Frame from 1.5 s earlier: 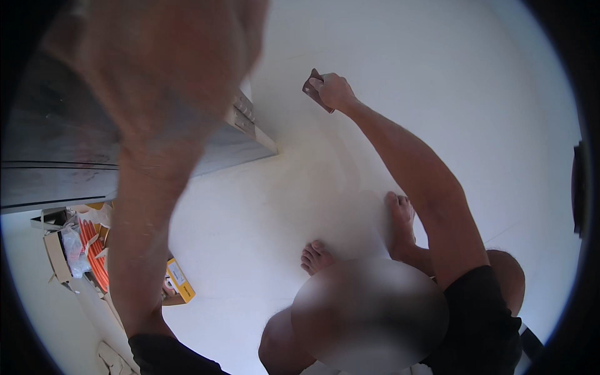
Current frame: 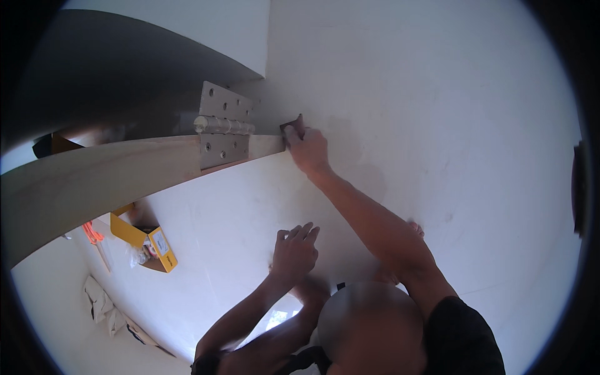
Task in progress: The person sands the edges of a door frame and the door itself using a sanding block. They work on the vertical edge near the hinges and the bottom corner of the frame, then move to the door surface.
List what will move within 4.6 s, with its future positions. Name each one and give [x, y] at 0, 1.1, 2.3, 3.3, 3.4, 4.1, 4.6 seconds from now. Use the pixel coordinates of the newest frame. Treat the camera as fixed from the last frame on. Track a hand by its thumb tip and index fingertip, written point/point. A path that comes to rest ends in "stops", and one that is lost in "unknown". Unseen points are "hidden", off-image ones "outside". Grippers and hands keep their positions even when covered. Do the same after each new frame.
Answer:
folded reddish-brown sandpaper: [293, 130] [315, 124] [309, 147] [287, 137] [286, 138] [304, 156] [311, 140]
left hand: [311, 249]/[315, 229] [287, 154]/[280, 155] [323, 184]/[328, 169] [323, 185]/[327, 174] [323, 184]/[327, 173] [326, 190]/[327, 180] [325, 186]/[329, 171]
right hand: [292, 124]/[297, 135] [312, 115]/[313, 125] [303, 149]/[291, 153] [288, 136]/[283, 137] [287, 138]/[282, 140] [298, 162]/[298, 168] [299, 139]/[291, 143]

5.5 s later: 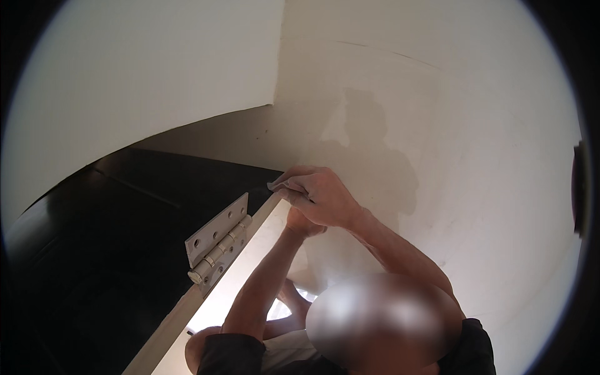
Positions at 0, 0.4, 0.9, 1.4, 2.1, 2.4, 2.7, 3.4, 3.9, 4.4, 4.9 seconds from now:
folded reddish-brown sandpaper: [292, 187] [303, 196] [312, 173] [308, 185] [307, 174] [307, 205] [302, 205] [304, 178] [327, 187] [318, 187] [303, 178]
left hand: [328, 214]/[329, 191] [327, 210]/[328, 191] [328, 209]/[335, 193] [295, 239]/[302, 231] [273, 226]/[268, 214] [287, 221]/[283, 203] [298, 217]/[293, 202] [294, 189]/[300, 186] [305, 198]/[296, 166] [274, 213]/[268, 207] [262, 203]/[260, 201]
right hand: [286, 193]/[281, 191] [301, 205]/[300, 208] [306, 167]/[315, 180] [303, 177]/[302, 173] [302, 168]/[309, 171] [297, 198]/[302, 196] [297, 202]/[300, 195] [300, 167]/[306, 166] [324, 175]/[328, 169] [316, 174]/[320, 170] [301, 166]/[304, 166]

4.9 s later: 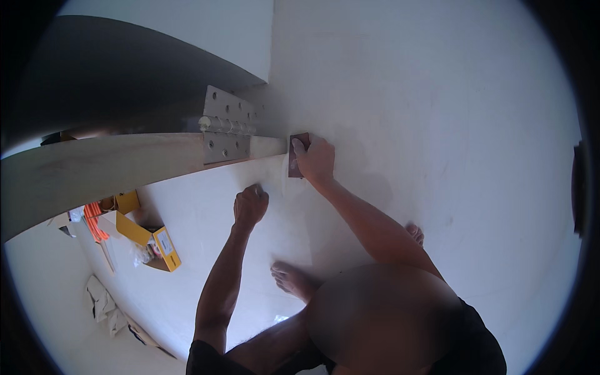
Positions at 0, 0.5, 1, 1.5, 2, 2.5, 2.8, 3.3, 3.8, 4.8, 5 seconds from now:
folded reddish-brown sandpaper: [298, 156] [295, 163] [295, 156] [297, 160] [302, 169] [301, 169] [287, 156] [292, 166] [289, 157] [290, 168] [293, 169]
left hand: [262, 192]/[260, 193] [263, 192]/[261, 193] [264, 193]/[261, 192] [264, 193]/[260, 193] [280, 186]/[275, 179] [253, 181]/[255, 183] [253, 179]/[254, 182] [255, 178]/[254, 180] [255, 178]/[254, 179] [262, 184]/[257, 179] [264, 187]/[257, 177]
right hand: [295, 143]/[298, 145] [293, 147]/[296, 149] [293, 142]/[297, 143] [294, 143]/[297, 144] [296, 157]/[298, 156] [296, 158]/[300, 157] [286, 143]/[290, 145] [290, 145]/[292, 147] [289, 141]/[290, 143] [291, 153]/[294, 153] [292, 153]/[295, 152]

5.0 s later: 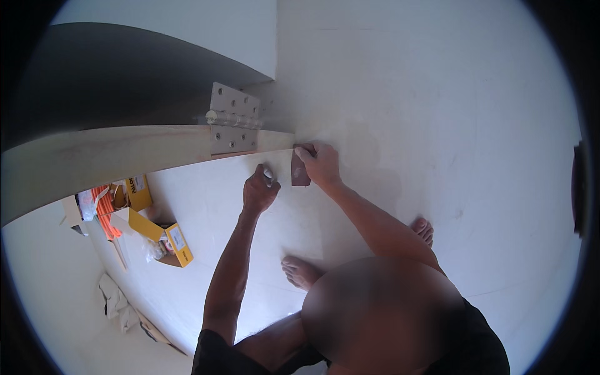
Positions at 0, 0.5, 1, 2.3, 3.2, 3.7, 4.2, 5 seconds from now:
folded reddish-brown sandpaper: [301, 165] [296, 163] [297, 167] [305, 149] [306, 153] [300, 150] [290, 160] [337, 131]
left hand: [274, 183]/[267, 174] [275, 186]/[268, 174] [276, 187]/[268, 173] [276, 187]/[268, 172] [277, 187]/[269, 173] [277, 186]/[268, 173] [278, 185]/[268, 171] [290, 177]/[288, 139]
right hand: [300, 149]/[303, 148] [297, 148]/[301, 147] [298, 150]/[300, 147] [305, 135]/[307, 134] [302, 140]/[304, 138] [300, 137]/[301, 135] [287, 142]/[288, 139] [343, 116]/[339, 117]

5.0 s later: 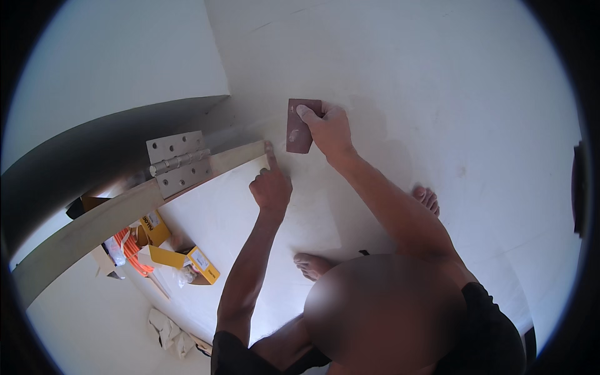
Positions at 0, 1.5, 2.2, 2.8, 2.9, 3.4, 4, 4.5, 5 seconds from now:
folded reddish-brown sandpaper: [302, 125] [281, 165] [297, 152] [288, 150] [287, 152] [288, 152] [291, 155] [288, 155] [306, 158]
left hand: [279, 178]/[264, 143] [277, 190]/[261, 166] [276, 161]/[279, 156] [272, 153]/[272, 152] [272, 154]/[272, 152] [275, 155]/[279, 154] [276, 155]/[282, 155] [272, 155]/[279, 154] [282, 200]/[281, 191]
right hand: [301, 108]/[301, 109] [277, 153]/[283, 150] [293, 141]/[297, 138] [291, 141]/[287, 140] [289, 142]/[287, 139] [287, 145]/[291, 138] [289, 147]/[292, 141] [288, 148]/[291, 142] [302, 148]/[301, 140]

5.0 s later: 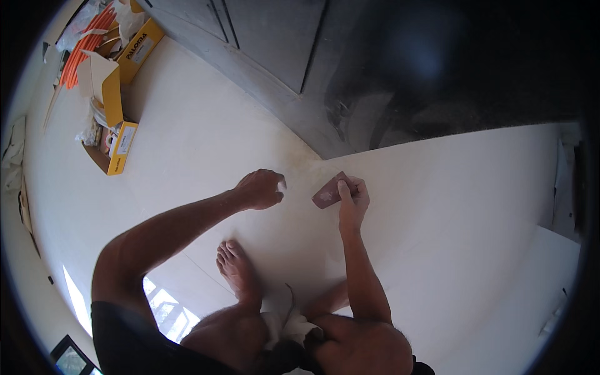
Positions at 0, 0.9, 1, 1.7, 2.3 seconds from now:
folded reddish-brown sandpaper: [332, 190] [342, 168] [341, 168] [338, 170] [370, 202]
left hand: [280, 193]/[282, 185] [304, 176]/[309, 164] [304, 176]/[308, 164] [302, 180]/[306, 169] [324, 172]/[324, 161]
right hand: [340, 183]/[344, 178] [332, 164]/[342, 166] [333, 164]/[342, 167] [338, 163]/[340, 168] [364, 197]/[370, 202]

